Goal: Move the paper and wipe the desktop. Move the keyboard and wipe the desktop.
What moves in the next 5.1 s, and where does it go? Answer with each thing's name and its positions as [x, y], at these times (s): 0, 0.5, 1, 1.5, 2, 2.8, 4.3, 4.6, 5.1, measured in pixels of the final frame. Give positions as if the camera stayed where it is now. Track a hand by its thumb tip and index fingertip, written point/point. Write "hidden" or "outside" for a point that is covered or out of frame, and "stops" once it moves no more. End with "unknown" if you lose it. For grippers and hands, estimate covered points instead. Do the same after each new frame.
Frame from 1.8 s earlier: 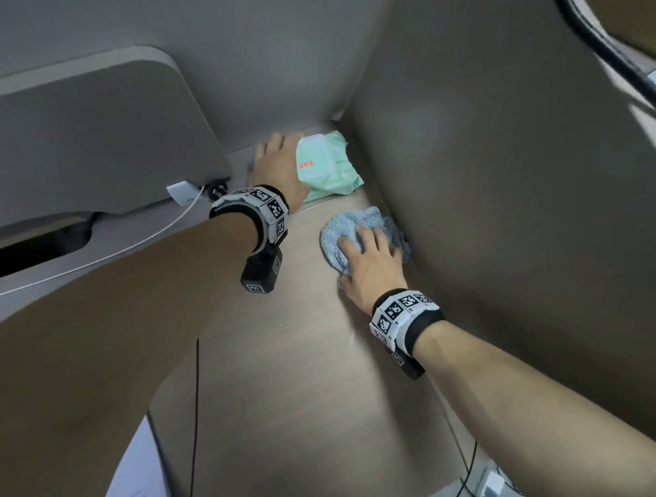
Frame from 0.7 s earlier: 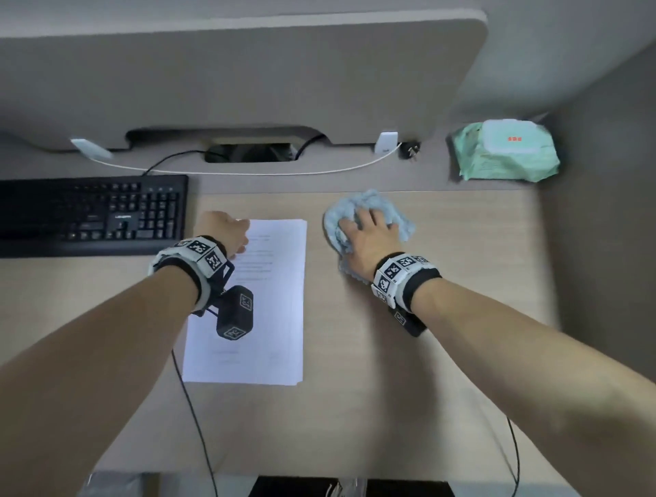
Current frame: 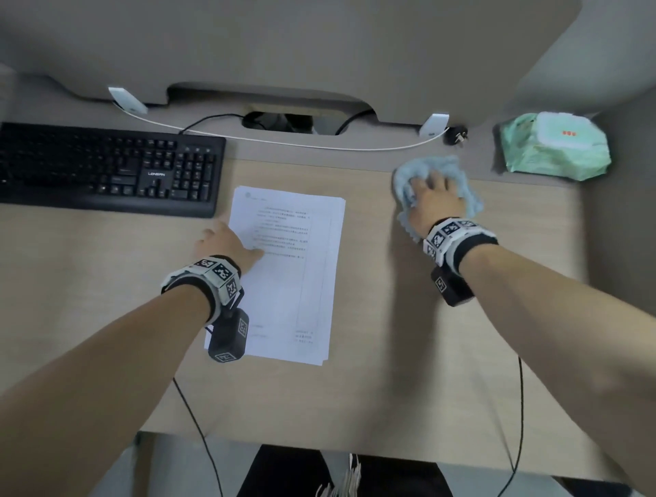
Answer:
light blue cleaning cloth: [435, 191] [377, 262] [343, 296] [343, 296] [343, 296] [343, 296] [405, 252] [407, 234] [343, 201]
stack of printed white paper: [280, 274] [282, 272] [291, 270] [250, 213] [258, 220] [424, 219] [534, 270] stops
left hand: [259, 251]/[216, 228] [260, 262]/[219, 242] [249, 259]/[242, 242] [178, 233]/[189, 215] [190, 252]/[198, 224] [362, 246]/[363, 243] [356, 217]/[354, 219] [289, 239]/[269, 194] [291, 243]/[273, 190]
right hand: [402, 216]/[413, 181] [351, 262]/[375, 244] [332, 271]/[333, 271] [301, 226]/[295, 228] [305, 239]/[303, 224] [501, 244]/[511, 250] [401, 262]/[409, 234] [384, 248]/[399, 214] [343, 227]/[343, 185]

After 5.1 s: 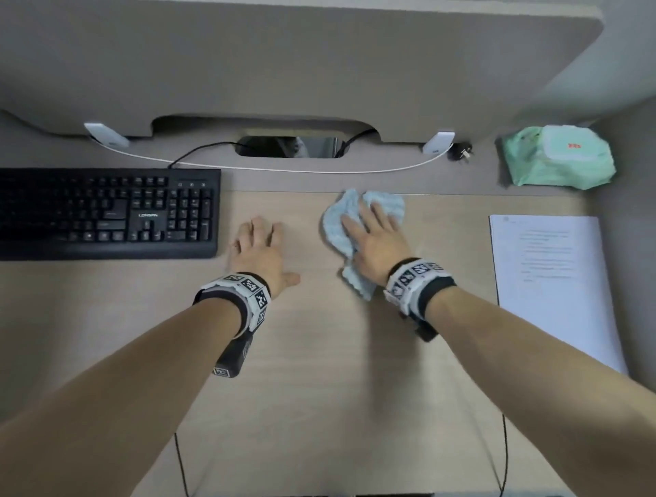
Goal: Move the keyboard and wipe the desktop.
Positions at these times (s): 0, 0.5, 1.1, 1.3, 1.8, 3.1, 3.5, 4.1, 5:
light blue cleaning cloth: [358, 233] [358, 202] [339, 241] [370, 235] [278, 247] [184, 318] stops
black keyboard: [106, 213] [106, 213] [106, 213] [106, 213] [106, 213] [134, 206] [137, 209] [265, 218] [437, 258]
left hand: [301, 275]/[278, 220] [299, 275]/[276, 221] [299, 275]/[276, 221] [300, 276]/[278, 223] [149, 274]/[147, 279] outside outside [108, 203]/[83, 220] [382, 246]/[352, 254]
right hand: [355, 254]/[351, 210] [354, 244]/[347, 190] [339, 277]/[332, 227] [373, 259]/[366, 216] [276, 276]/[274, 227] [177, 217]/[218, 208] [182, 202]/[224, 201] [352, 200]/[379, 222] [571, 268]/[600, 277]

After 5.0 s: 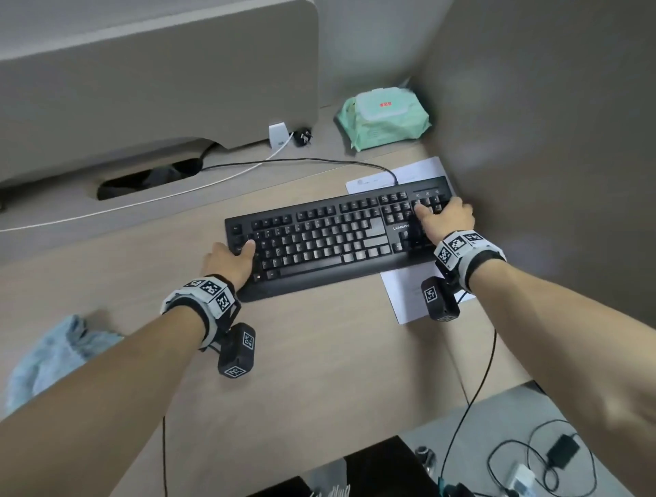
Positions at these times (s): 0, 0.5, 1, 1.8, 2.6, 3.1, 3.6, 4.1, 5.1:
light blue cleaning cloth: [56, 356] [56, 356] [50, 391] [120, 248] [177, 209] outside outside outside [24, 251]
black keyboard: [343, 238] [353, 236] [294, 230] stops
left hand: [250, 241]/[232, 257] [94, 273]/[88, 277] outside [11, 358]/outside [12, 356]/outside outside outside outside outside
right hand: [417, 207]/[449, 207] [227, 230]/[249, 205] outside/[38, 352] [80, 284]/[97, 235] [144, 237]/[158, 204] outside outside outside outside

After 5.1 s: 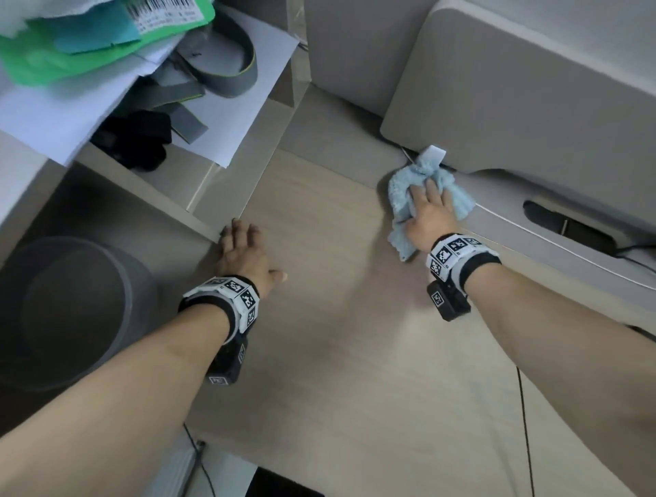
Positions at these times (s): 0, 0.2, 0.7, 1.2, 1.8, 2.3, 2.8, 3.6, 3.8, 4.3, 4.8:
light blue cleaning cloth: [422, 203] [341, 222] [405, 224] [310, 199] [288, 208] [417, 238] [295, 328] [307, 304] [303, 293] [222, 349] [244, 351]
left hand: [284, 271]/[249, 221] [283, 271]/[249, 222] [277, 268]/[244, 227] [204, 336]/[187, 301] [206, 351]/[186, 302] [189, 371]/[176, 330] [183, 446]/[170, 397] [169, 460]/[161, 400] [174, 461]/[163, 401] [164, 460]/[179, 420] [391, 413]/[388, 387]
right hand: [404, 223]/[414, 188] [338, 252]/[334, 212] [394, 254]/[392, 213] [296, 239]/[285, 200] [279, 251]/[268, 216] [404, 268]/[406, 231] [306, 367]/[277, 331] [289, 348]/[283, 303] [284, 338]/[276, 302] [226, 379]/[230, 315] [519, 400]/[544, 362]

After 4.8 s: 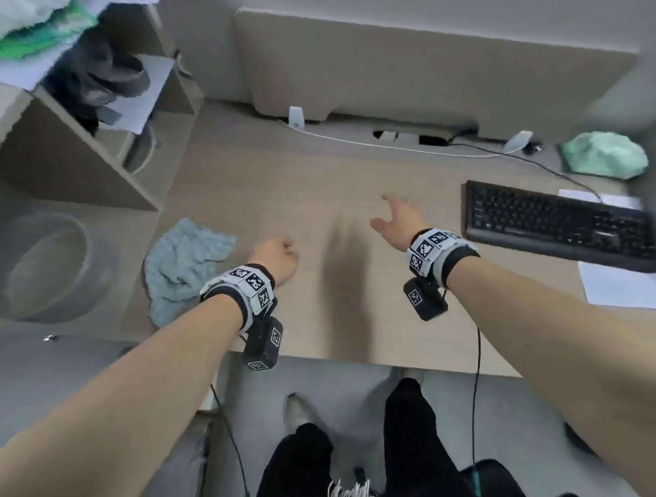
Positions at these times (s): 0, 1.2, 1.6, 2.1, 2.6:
black keyboard: [561, 225] [593, 204] [459, 167] [303, 147] [295, 140]
left hand: [291, 252]/[293, 246] [485, 192]/[452, 202] [376, 159]/[347, 174] [242, 146]/[226, 162] [243, 150]/[228, 150]
right hand: [374, 220]/[387, 196] [625, 220]/[645, 239] [513, 185]/[536, 203] [373, 164]/[402, 178] [366, 160]/[387, 173]

